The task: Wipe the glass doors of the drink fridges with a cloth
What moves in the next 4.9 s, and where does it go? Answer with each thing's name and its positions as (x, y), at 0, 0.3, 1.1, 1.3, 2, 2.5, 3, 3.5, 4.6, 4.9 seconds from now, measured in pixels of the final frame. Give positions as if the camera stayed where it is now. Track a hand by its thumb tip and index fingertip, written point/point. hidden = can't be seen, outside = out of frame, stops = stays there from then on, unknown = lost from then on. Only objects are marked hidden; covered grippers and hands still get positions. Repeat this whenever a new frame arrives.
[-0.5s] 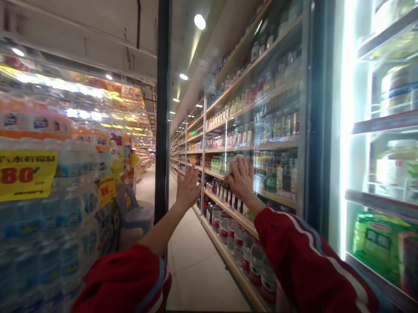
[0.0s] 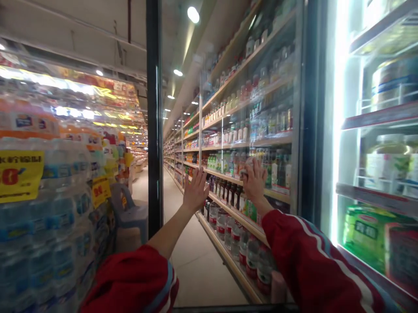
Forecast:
crumpled pale grey cloth: (250, 169) (234, 173) (282, 179) (291, 183) (242, 192) (239, 191) (223, 185) (201, 182) (196, 183) (207, 189)
left hand: (207, 185)/(206, 172) (221, 188)/(220, 174) (223, 190)/(224, 175) (226, 198)/(229, 184) (223, 210)/(224, 194) (207, 211)/(204, 195) (186, 212)/(183, 197) (177, 212)/(172, 197) (177, 216)/(172, 200) (194, 214)/(190, 198)
right hand: (243, 173)/(243, 165) (228, 183)/(225, 174) (276, 184)/(276, 175) (281, 188)/(284, 179) (236, 202)/(235, 192) (233, 200)/(232, 189) (217, 194)/(215, 185) (196, 192)/(193, 183) (193, 197)/(187, 186) (207, 202)/(201, 193)

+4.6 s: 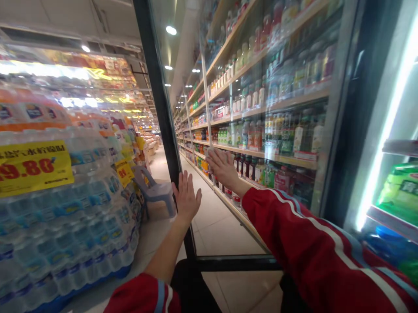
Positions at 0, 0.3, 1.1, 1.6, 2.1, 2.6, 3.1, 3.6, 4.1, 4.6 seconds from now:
crumpled pale grey cloth: (213, 156) (226, 161) (260, 154) (282, 155) (314, 168) (279, 169) (250, 178) (237, 170) (215, 196) (201, 201)
left hand: (199, 189)/(192, 175) (215, 186)/(210, 171) (237, 185)/(235, 170) (255, 185)/(255, 169) (269, 187)/(270, 171) (253, 190)/(253, 175) (232, 194)/(231, 180) (220, 194)/(218, 179) (208, 207)/(206, 192) (196, 218)/(193, 203)
right hand: (212, 170)/(205, 160) (226, 174)/(219, 166) (256, 167)/(251, 156) (277, 166)/(274, 154) (309, 170)/(312, 157) (276, 178)/(273, 167) (249, 187)/(242, 177) (237, 183)/(230, 174) (220, 209)/(211, 203) (205, 212)/(196, 207)

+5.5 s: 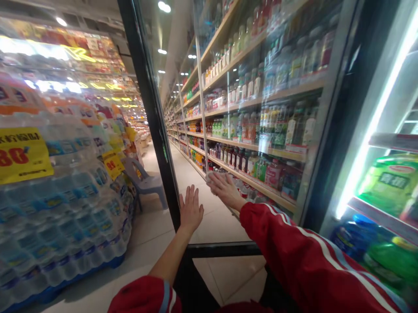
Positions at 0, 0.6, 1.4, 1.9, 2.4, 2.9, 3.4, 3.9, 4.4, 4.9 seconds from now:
crumpled pale grey cloth: (212, 179) (236, 159) (235, 170) (228, 151) (219, 149) (200, 143) (207, 144) (192, 138) (188, 142) (182, 169)
left hand: (199, 204)/(198, 189) (217, 190)/(216, 175) (222, 185)/(222, 170) (233, 172)/(234, 159) (216, 154)/(217, 146) (201, 151)/(200, 141) (206, 153)/(209, 144) (197, 150)/(199, 139) (193, 154)/(195, 143) (183, 180)/(185, 168)
right hand: (215, 190)/(207, 184) (234, 172)/(228, 163) (236, 178)/(228, 170) (233, 165)/(229, 152) (242, 161)/(237, 147) (238, 160)/(231, 147) (244, 159)/(238, 146) (244, 158)/(238, 146) (239, 158)/(232, 146) (203, 180)/(189, 171)

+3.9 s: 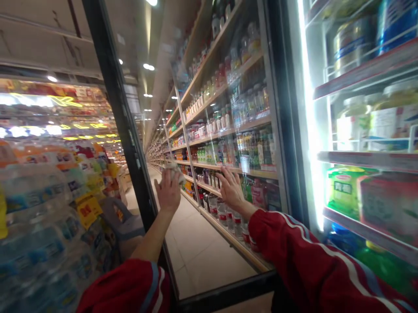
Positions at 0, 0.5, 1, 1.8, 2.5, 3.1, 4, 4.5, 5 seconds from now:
crumpled pale grey cloth: (174, 173) (170, 177) (166, 205) (150, 175) (162, 216) (166, 234) (192, 220) (183, 212) (188, 210)
left hand: (179, 184)/(180, 173) (176, 188)/(177, 177) (168, 217)/(169, 203) (138, 236)/(132, 220) (152, 255)/(147, 237) (162, 256)/(156, 243) (193, 224)/(187, 218) (187, 214)/(180, 212) (193, 212)/(191, 208)
right hand: (223, 186)/(216, 175) (219, 187)/(211, 176) (187, 214)/(172, 207) (152, 190)/(145, 180) (171, 232)/(157, 222) (173, 248)/(164, 242) (193, 222)/(191, 209) (191, 220)/(188, 204) (196, 209)/(192, 207)

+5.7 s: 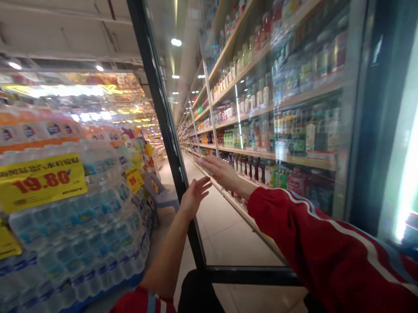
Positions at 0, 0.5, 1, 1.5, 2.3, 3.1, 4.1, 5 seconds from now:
crumpled pale grey cloth: (201, 163) (193, 170) (190, 176) (204, 160) (233, 156) (292, 141) (331, 137) (284, 161)
left hand: (196, 179)/(207, 180) (189, 192)/(185, 181) (189, 191)/(183, 176) (199, 186)/(195, 170) (220, 179)/(218, 163) (256, 167)/(257, 152) stops
right hand: (209, 167)/(199, 162) (200, 182)/(188, 178) (197, 185)/(186, 184) (205, 167)/(196, 162) (234, 165)/(226, 157) (284, 150)/(284, 137) (322, 147)/(333, 130) (278, 168)/(277, 156)

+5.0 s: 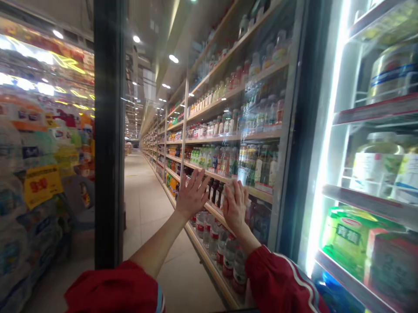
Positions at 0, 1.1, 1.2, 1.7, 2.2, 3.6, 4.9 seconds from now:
crumpled pale grey cloth: (233, 191) (218, 179) (222, 178) (203, 179) (203, 170) (191, 177) (174, 179)
left hand: (207, 191)/(211, 177) (180, 189)/(180, 174) (180, 189)/(180, 174) (171, 182)/(165, 166) (171, 183)/(165, 166) (189, 186)/(194, 172) (175, 189)/(178, 179)
right hand: (227, 198)/(227, 185) (213, 190)/(210, 176) (218, 185)/(217, 172) (197, 188)/(191, 177) (198, 179)/(193, 166) (186, 185)/(193, 165) (203, 187)/(203, 173)

